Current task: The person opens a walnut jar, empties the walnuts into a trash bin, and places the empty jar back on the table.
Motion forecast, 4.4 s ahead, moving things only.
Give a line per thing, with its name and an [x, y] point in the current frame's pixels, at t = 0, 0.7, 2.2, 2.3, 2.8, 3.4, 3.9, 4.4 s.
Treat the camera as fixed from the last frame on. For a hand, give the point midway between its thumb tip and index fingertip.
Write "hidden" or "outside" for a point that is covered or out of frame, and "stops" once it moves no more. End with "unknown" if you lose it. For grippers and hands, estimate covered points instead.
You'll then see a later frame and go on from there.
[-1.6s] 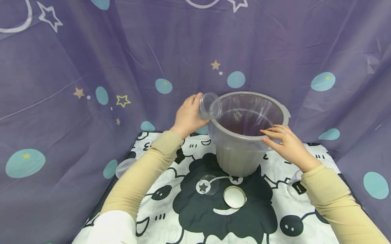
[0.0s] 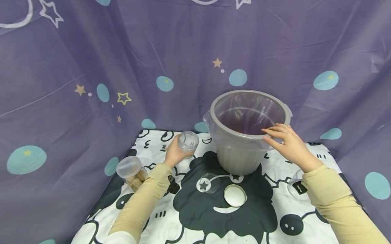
small empty clear jar: [188, 143] [184, 148] [184, 154] stops
left hand: [183, 143] [178, 149] [179, 156] [179, 157] [176, 158] [173, 148] [167, 138] [158, 135]

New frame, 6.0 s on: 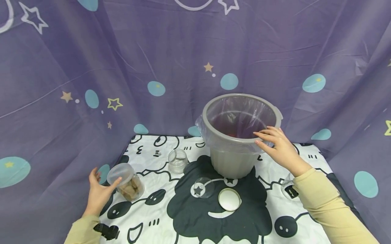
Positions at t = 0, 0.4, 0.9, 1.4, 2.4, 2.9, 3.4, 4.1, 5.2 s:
clear plastic walnut jar: [128, 183] [128, 183] [127, 183] [127, 183] [127, 182] [130, 180] [134, 173] [149, 164] [180, 163]
translucent plastic jar lid: [120, 174] [120, 174] [120, 174] [120, 174] [120, 174] [123, 172] [127, 166] [145, 158] [181, 156]
left hand: [102, 173] [108, 180] [119, 183] [120, 182] [121, 183] [123, 179] [128, 174] [144, 165] [176, 163]

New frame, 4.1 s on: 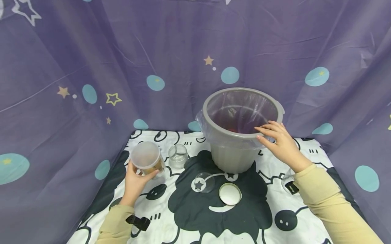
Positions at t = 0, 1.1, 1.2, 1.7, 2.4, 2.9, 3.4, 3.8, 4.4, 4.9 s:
clear plastic walnut jar: [149, 161] [180, 160] [182, 161] [192, 159] [203, 164] [207, 166] [207, 167] [207, 169] [205, 172] [204, 173]
translucent plastic jar lid: [145, 155] [182, 152] [184, 152] [198, 154] [213, 162] [220, 165] [220, 167] [219, 168] [217, 172] [215, 173]
left hand: [144, 162] [176, 159] [178, 159] [189, 160] [198, 164] [204, 166] [204, 168] [203, 168] [203, 173] [200, 174]

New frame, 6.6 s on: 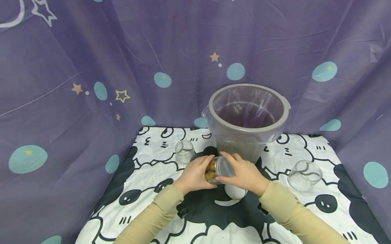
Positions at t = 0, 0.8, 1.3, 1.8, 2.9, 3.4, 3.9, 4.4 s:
translucent plastic jar lid: [225, 169] [225, 165] [227, 171] [228, 170] [226, 170] [229, 168] [237, 168] [246, 173]
left hand: [211, 170] [210, 168] [212, 172] [212, 173] [212, 172] [211, 172] [207, 173] [200, 172]
right hand: [214, 165] [216, 160] [216, 169] [216, 163] [214, 173] [219, 173] [229, 168] [240, 176]

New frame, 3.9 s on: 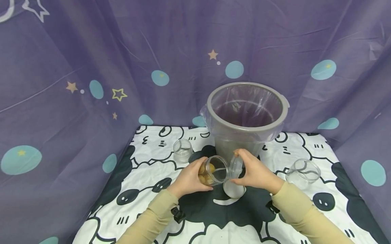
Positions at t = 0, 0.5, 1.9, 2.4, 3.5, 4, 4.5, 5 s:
clear plastic walnut jar: [213, 171] [206, 171] [200, 171] stops
translucent plastic jar lid: [236, 167] [245, 173] [260, 187] [260, 186] [262, 188] stops
left hand: [206, 173] [198, 172] [193, 173] stops
right hand: [228, 168] [239, 175] [255, 189] [255, 188] [257, 190] [264, 173] [273, 155] [287, 128]

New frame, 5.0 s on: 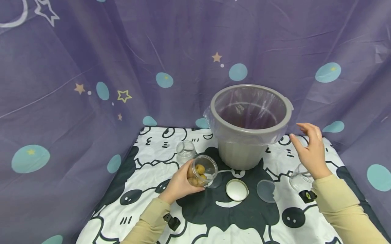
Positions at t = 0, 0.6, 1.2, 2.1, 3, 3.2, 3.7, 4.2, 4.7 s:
clear plastic walnut jar: [202, 171] [201, 172] [201, 169] [191, 146] [200, 116] [205, 112] [211, 107] [212, 106] [213, 104]
left hand: [196, 174] [195, 174] [195, 171] [186, 149] [192, 119] [196, 115] [201, 109] [202, 106] [205, 102]
right hand: [290, 130] [264, 124] [259, 128] [259, 128] unknown

